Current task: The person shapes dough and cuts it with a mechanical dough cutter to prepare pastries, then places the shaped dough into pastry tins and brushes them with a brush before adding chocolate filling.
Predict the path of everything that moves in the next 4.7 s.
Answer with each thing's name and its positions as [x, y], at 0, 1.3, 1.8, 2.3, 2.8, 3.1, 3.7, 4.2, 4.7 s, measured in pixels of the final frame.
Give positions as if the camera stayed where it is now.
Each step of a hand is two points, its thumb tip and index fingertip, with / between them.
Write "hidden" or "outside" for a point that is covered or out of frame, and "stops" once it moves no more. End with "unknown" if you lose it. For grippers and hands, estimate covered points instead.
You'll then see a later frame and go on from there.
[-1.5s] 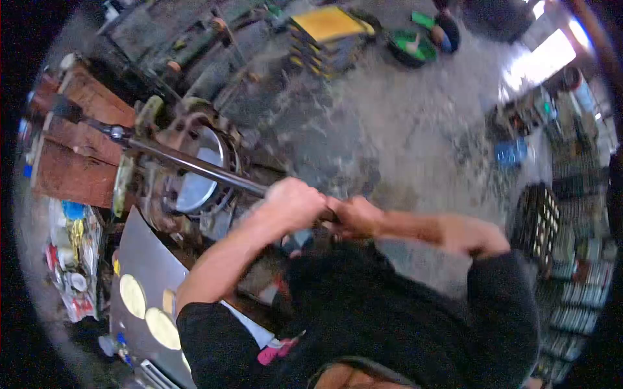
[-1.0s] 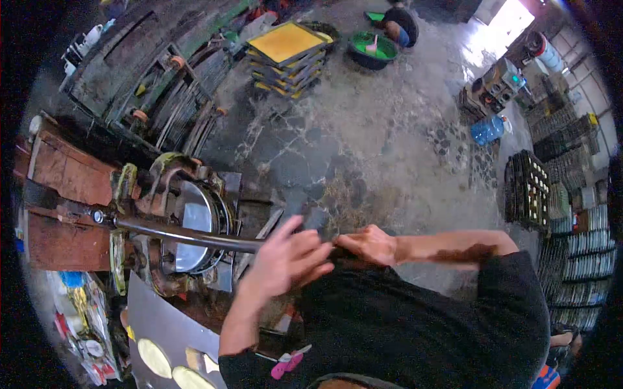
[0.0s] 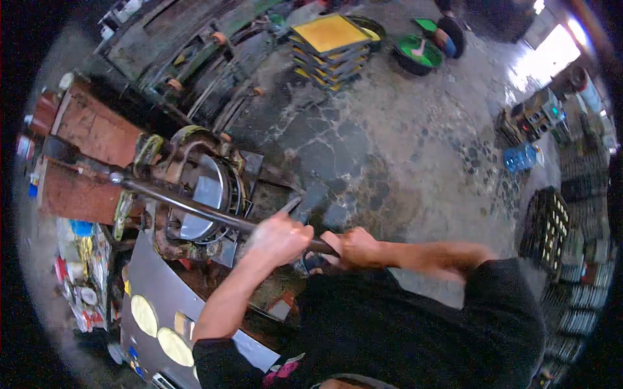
long metal dough cutter lever: [183, 203] [106, 164] [71, 156] hidden hidden hidden hidden hidden hidden
round metal pan with handle: [230, 199] [230, 199] [276, 225] [337, 231] [339, 235] [303, 294] [42, 178] hidden outside
segmented round of dough pieces: hidden hidden [272, 220] [346, 239] [337, 256] [298, 300] [62, 189] hidden hidden
left hand: [297, 240]/[297, 239] [43, 151]/[36, 148] [223, 242]/[238, 237] [289, 204]/[298, 203] [291, 200]/[309, 197] [285, 234]/[305, 240] [61, 189]/[51, 195] outside outside
right hand: [328, 258]/[330, 242] [248, 207]/[253, 222] [326, 192]/[322, 209] [404, 261]/[388, 266] [386, 303]/[372, 296] [306, 371]/[296, 361] [42, 166]/[42, 172] unknown

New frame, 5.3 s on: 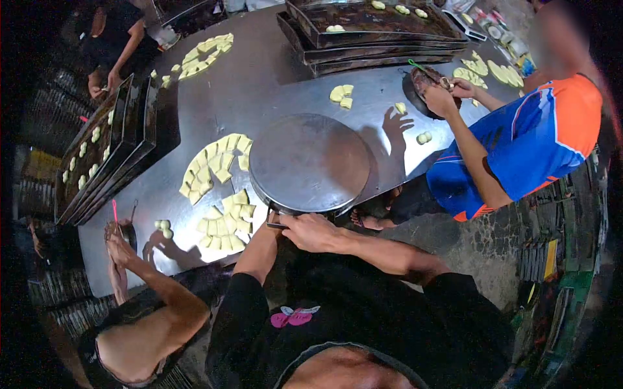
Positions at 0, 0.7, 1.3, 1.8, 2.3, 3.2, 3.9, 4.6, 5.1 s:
round metal pan with handle: [310, 163] [273, 112] [282, 102] [309, 136] outside [541, 291] [541, 157] [526, 106] [526, 105]
segmented round of dough pieces: hidden [309, 162] [299, 164] [286, 165] [184, 203] stops
small square dough piece: hidden hidden hidden [285, 203] [474, 296] [537, 320] [546, 177] [530, 124] [523, 107]
left hand: [309, 198]/[308, 185] [316, 142]/[317, 127] [313, 145]/[314, 129] [331, 174]/[326, 151] [346, 230]/[356, 214] [509, 266]/[515, 275] [539, 154]/[533, 143] [520, 107]/[519, 102] [522, 103]/[522, 104]
right hand: [287, 232]/[287, 222] [276, 112]/[287, 111] [275, 128]/[290, 125] [330, 222]/[341, 217] outside [561, 328]/[556, 327] [552, 178]/[550, 180] [539, 113]/[538, 110] [540, 98]/[539, 95]

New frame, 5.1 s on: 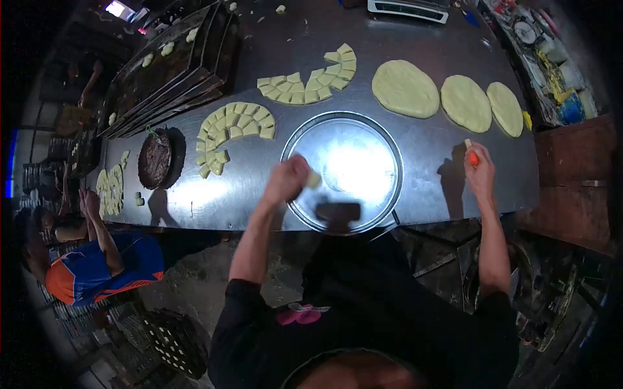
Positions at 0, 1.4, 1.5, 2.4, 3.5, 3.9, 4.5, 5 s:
round metal pan with handle: [342, 173] [342, 177] [340, 178] [344, 176] [344, 176] [344, 176] [342, 193] [345, 199]
small square dough piece: [312, 179] [286, 114] stops
orange-tipped wooden brush: [471, 152] [339, 204] [367, 208] [480, 176] stops
large flat dough disc: [405, 88] [405, 88] [405, 88] [408, 88] [385, 122] [343, 177] [344, 191] [345, 196]
left hand: [307, 171]/[307, 171] [287, 156]/[288, 149] [287, 157]/[288, 149] [385, 72]/[383, 64] [357, 108]/[365, 98] [333, 179]/[329, 150] [338, 198]/[335, 171] [341, 189]/[339, 163]
right hand: [465, 159]/[466, 152] [338, 196]/[339, 192] [361, 209]/[361, 203] [439, 107]/[441, 100] [406, 128]/[415, 109] [340, 156]/[355, 137] [342, 171]/[348, 151] [349, 169]/[366, 155]

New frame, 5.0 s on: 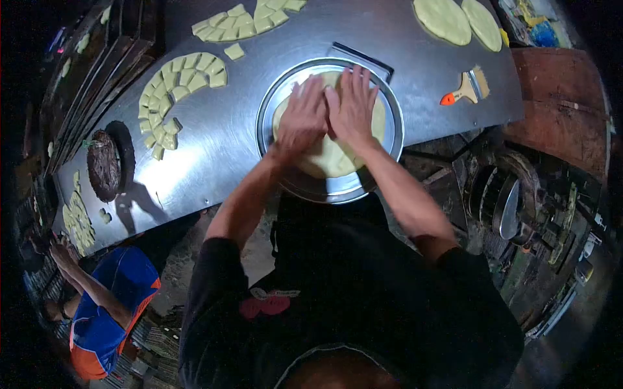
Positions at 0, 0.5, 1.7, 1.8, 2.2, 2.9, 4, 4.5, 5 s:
round metal pan with handle: [330, 130] [344, 132] [367, 128] [364, 127] [358, 126] [337, 134] [339, 137] [335, 127] [339, 137]
large flat dough disc: [329, 126] [345, 126] [379, 124] [375, 124] [360, 125] [336, 133] [337, 133] [336, 124] [340, 134]
left hand: [325, 120]/[316, 90] [337, 117]/[327, 88] [363, 113]/[357, 81] [359, 121]/[351, 90] [316, 81]/[311, 61] [275, 103]/[271, 81] [279, 113]/[278, 88] [320, 116]/[305, 91] [318, 124]/[308, 100]
right hand: [331, 94]/[347, 74] [354, 108]/[371, 87] [374, 97]/[379, 75] [372, 96]/[372, 75] [351, 90]/[360, 67] [323, 104]/[323, 82] [330, 105]/[332, 79] [331, 102]/[339, 72] [342, 108]/[349, 82]

